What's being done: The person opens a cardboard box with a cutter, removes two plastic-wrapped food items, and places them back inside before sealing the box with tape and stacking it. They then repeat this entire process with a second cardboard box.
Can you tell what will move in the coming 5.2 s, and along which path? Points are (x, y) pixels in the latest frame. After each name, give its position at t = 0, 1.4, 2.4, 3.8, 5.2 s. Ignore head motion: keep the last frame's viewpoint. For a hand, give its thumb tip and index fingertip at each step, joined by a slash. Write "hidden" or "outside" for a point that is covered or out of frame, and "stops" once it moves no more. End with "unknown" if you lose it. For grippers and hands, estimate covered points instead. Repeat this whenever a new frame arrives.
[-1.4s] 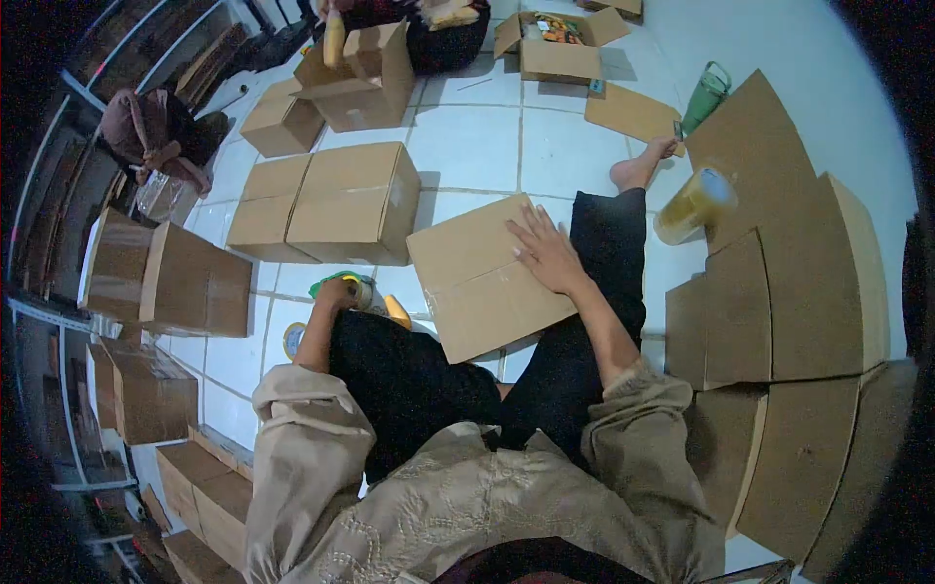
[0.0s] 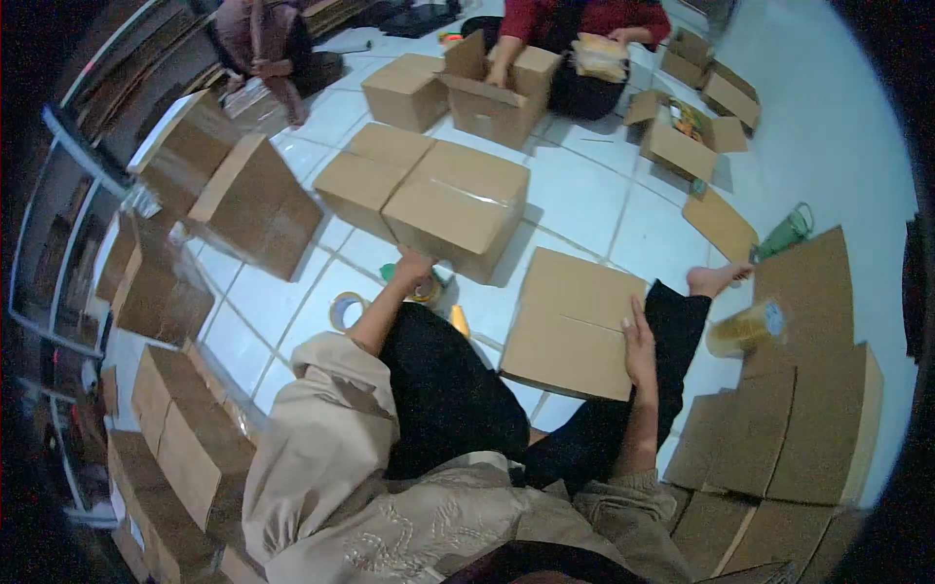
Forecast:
taped cardboard box: (573, 324) (609, 320) (609, 320) (579, 320) (573, 323)
green and yellow tape dispenser: (415, 282) (544, 315) (578, 320) (480, 315) (395, 281)
left hand: (438, 263)/(422, 262) (543, 300)/(528, 310) (594, 308)/(561, 302) (504, 300)/(478, 284) (519, 275)/(521, 269)
right hand: (625, 320)/(634, 297) (595, 313)/(579, 309) (651, 326)/(647, 325) (550, 351)/(551, 315) (640, 333)/(619, 327)

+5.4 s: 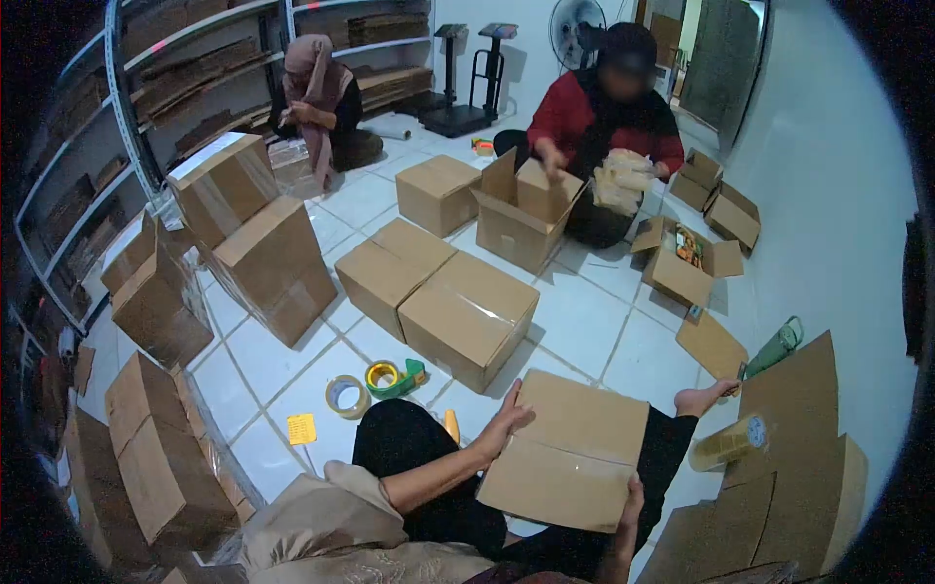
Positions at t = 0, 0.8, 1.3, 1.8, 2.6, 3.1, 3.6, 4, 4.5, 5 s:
taped cardboard box: (567, 450) (393, 237) stops
cardboard box of wrapped pizzas: hidden hidden hidden hidden hidden (715, 580) (582, 431) (582, 430) stops
yellow box cutter: (451, 425) (451, 425) (451, 425) (451, 425) (451, 425) (451, 425) (451, 425) (462, 437) (502, 412) (527, 395)
left hand: (528, 398)/(519, 380) (411, 266)/(411, 220) (417, 241)/(409, 207) (495, 254)/(503, 214) unknown
right hand: (639, 470)/(620, 453) (465, 374)/(472, 336) (473, 388)/(476, 345) (647, 558)/(673, 545) unknown

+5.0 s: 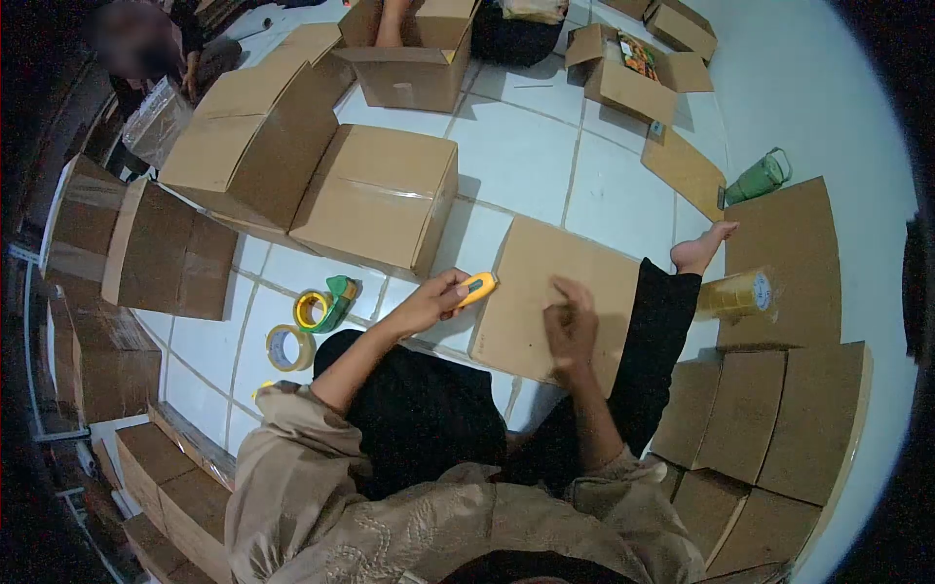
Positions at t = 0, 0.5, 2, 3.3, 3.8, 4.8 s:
yellow box cutter: (475, 289) (496, 345) (547, 219) (578, 264) (589, 266) (583, 294)
left hand: (469, 289)/(474, 290) (504, 347)/(491, 338) (557, 228)/(547, 218) (591, 273)/(572, 262) (601, 278)/(583, 271) (583, 308)/(572, 298)
right hand: (553, 302)/(557, 280) (534, 341)/(529, 340) (612, 245)/(610, 248) (617, 267)/(626, 275) stops

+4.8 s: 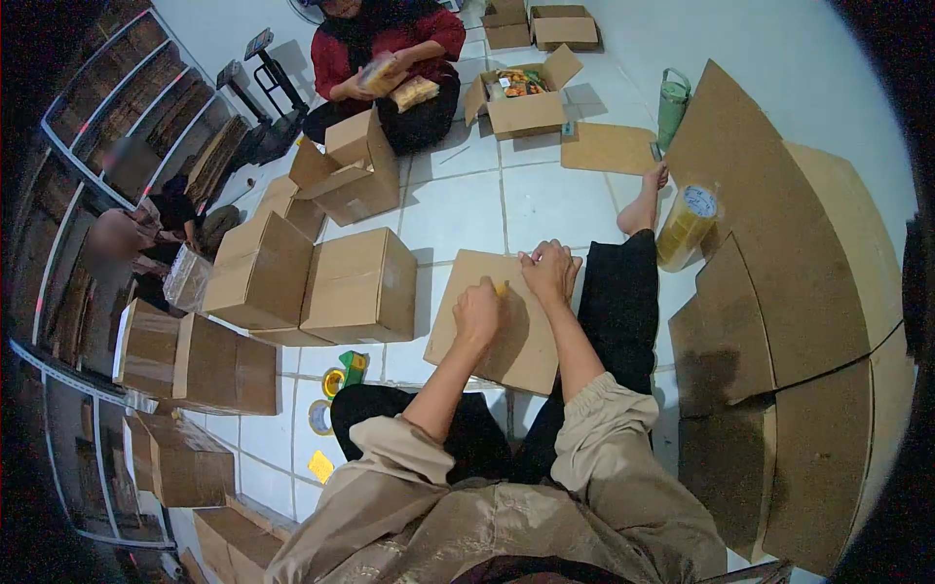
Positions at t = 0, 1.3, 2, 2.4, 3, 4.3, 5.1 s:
cardboard box of wrapped pizzas: (500, 321) (497, 323) (495, 324) (497, 323) (501, 324) (474, 325) (499, 331)
yellow box cutter: (501, 291) (444, 394) (464, 399) (470, 417) (430, 383) stops
left hand: (496, 299)/(485, 295) (450, 391)/(452, 398) (469, 398)/(470, 408) (465, 404)/(464, 411) (424, 341)/(417, 331) (468, 293)/(457, 265) (507, 330)/(516, 319)
right hand: (525, 258)/(537, 261) (522, 258)/(535, 261) (521, 258)/(535, 262) (513, 263)/(536, 261) (513, 273)/(533, 263) (487, 355)/(499, 351) (576, 350)/(587, 326)

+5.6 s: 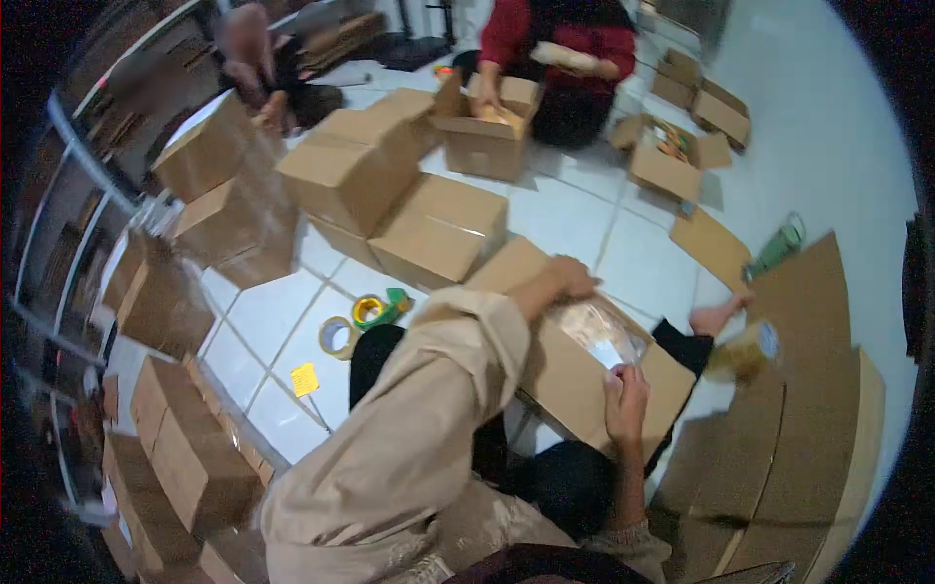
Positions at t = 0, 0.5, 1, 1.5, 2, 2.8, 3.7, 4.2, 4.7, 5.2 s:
cardboard box of wrapped pizzas: (584, 350) (550, 366) stops
plastic-wrapped pizza: (596, 333) (596, 333) (578, 386) (594, 502) (580, 521) hidden hidden hidden hidden hidden
plastic-wrapped pizza: hidden hidden hidden (548, 359) (633, 434) (594, 489) hidden hidden hidden hidden
plastic-wrapped pizza: hidden hidden hidden hidden (562, 386) (586, 385) (601, 497) hidden hidden hidden
plastic-wrapped pizza: hidden hidden hidden hidden hidden hidden (559, 368) (597, 494) hidden hidden
plastic-wrapped pizza: hidden hidden hidden hidden hidden hidden hidden (557, 373) (596, 497) hidden
plastic-wrapped pizza: hidden hidden hidden hidden hidden hidden hidden hidden (563, 376) (599, 494)
left hand: (598, 285)/(579, 284) (559, 360)/(578, 334) (601, 430)/(599, 425) (579, 420)/(584, 408) (607, 478)/(610, 476) (591, 404)/(590, 402) (580, 408)/(583, 403) (590, 404)/(597, 399) (579, 394)/(582, 389) (596, 383)/(599, 380)
right hand: (608, 385)/(614, 376) (523, 469)/(596, 420) (616, 484)/(633, 451) (634, 510)/(641, 488) (653, 501)/(635, 483) (674, 501)/(666, 477) (674, 498)/(662, 486) (678, 500)/(659, 486) (679, 499)/(659, 485) (678, 503)/(674, 487)

